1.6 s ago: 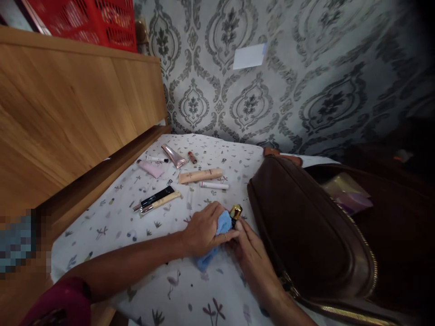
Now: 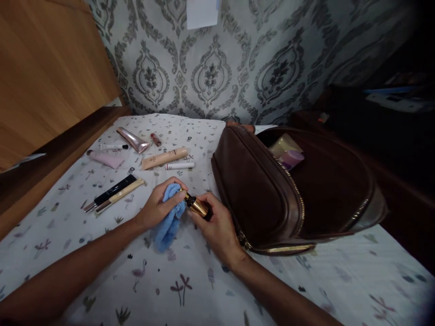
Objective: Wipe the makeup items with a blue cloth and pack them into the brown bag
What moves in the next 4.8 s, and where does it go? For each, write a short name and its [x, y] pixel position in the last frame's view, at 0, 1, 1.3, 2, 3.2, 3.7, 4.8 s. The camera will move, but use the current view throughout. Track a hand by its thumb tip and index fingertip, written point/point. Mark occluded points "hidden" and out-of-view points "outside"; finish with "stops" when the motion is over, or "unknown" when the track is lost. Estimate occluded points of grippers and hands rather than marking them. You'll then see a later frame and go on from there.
small gold bottle with black collar: [196, 206] [189, 204] [189, 206] [187, 203] [192, 206] stops
left hand: [186, 190]/[184, 192] [183, 184]/[181, 191] [183, 185]/[181, 190] [184, 183]/[183, 192] [193, 199]/[180, 214] [194, 201]/[182, 214] [189, 191]/[179, 206]
right hand: [189, 211]/[194, 207] [182, 214]/[193, 199] [194, 196]/[186, 209] [188, 202]/[185, 214] [194, 198]/[194, 206] [194, 198]/[196, 210] [199, 202]/[192, 200]

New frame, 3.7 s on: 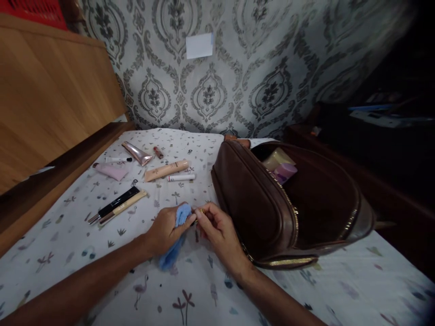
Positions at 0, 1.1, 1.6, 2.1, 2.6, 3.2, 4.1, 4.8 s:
blue cloth: [176, 235] [176, 236] [188, 245] [206, 258] [290, 296] [284, 301] [290, 305] [273, 300]
small gold bottle with black collar: [194, 214] [194, 214] [190, 224] [354, 233] [404, 209] hidden hidden hidden
left hand: [195, 213]/[184, 226] [191, 202]/[181, 217] unknown
right hand: [195, 209]/[198, 222] [200, 213]/[193, 211] [205, 241]/[187, 218] unknown

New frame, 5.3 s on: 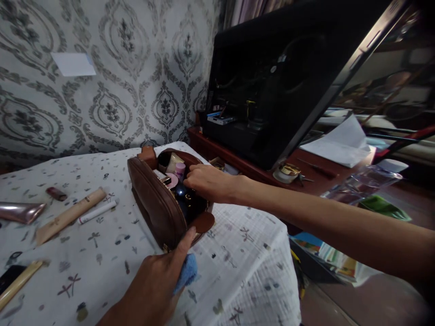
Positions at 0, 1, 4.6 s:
blue cloth: [187, 272] [169, 280] hidden
left hand: [178, 269]/[186, 230] [159, 288]/[181, 245] unknown
right hand: [194, 186]/[193, 191] [193, 186]/[195, 187] [216, 232]/[205, 215]

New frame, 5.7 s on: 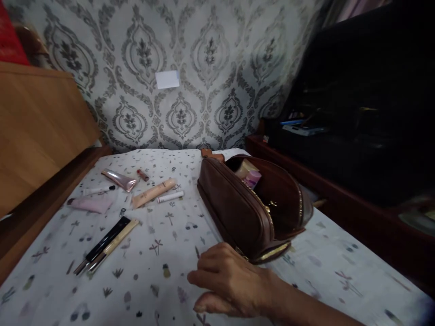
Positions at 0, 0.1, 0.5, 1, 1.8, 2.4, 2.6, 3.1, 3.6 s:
blue cloth: hidden hidden hidden [111, 208] [140, 185] [178, 246] [172, 247] [167, 251] [169, 250]
small reddish lip tint tube: [143, 175] [143, 175] [143, 175] [143, 175] [161, 196] [180, 216] [179, 225] [177, 250] [184, 240]
right hand: [190, 321]/[195, 287] [175, 300]/[176, 283] [175, 263]/[178, 281] [180, 252]/[178, 273] [186, 244]/[180, 265] [195, 226]/[177, 231] [189, 236]/[180, 244] [180, 257]/[189, 255] [184, 241]/[180, 245]

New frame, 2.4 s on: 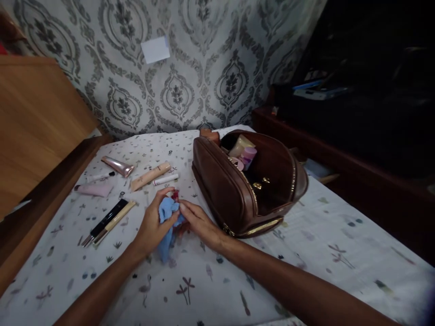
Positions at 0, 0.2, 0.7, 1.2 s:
blue cloth: [167, 222] [161, 223] [157, 226] [158, 226]
small reddish lip tint tube: [175, 197] [175, 204] [173, 226] [179, 217]
left hand: [177, 208]/[173, 190] [170, 206]/[168, 202] [168, 202]/[160, 218] [165, 203]/[164, 202]
right hand: [178, 204]/[167, 209] [172, 213]/[169, 220] [170, 231]/[178, 230] [169, 217]/[169, 221]

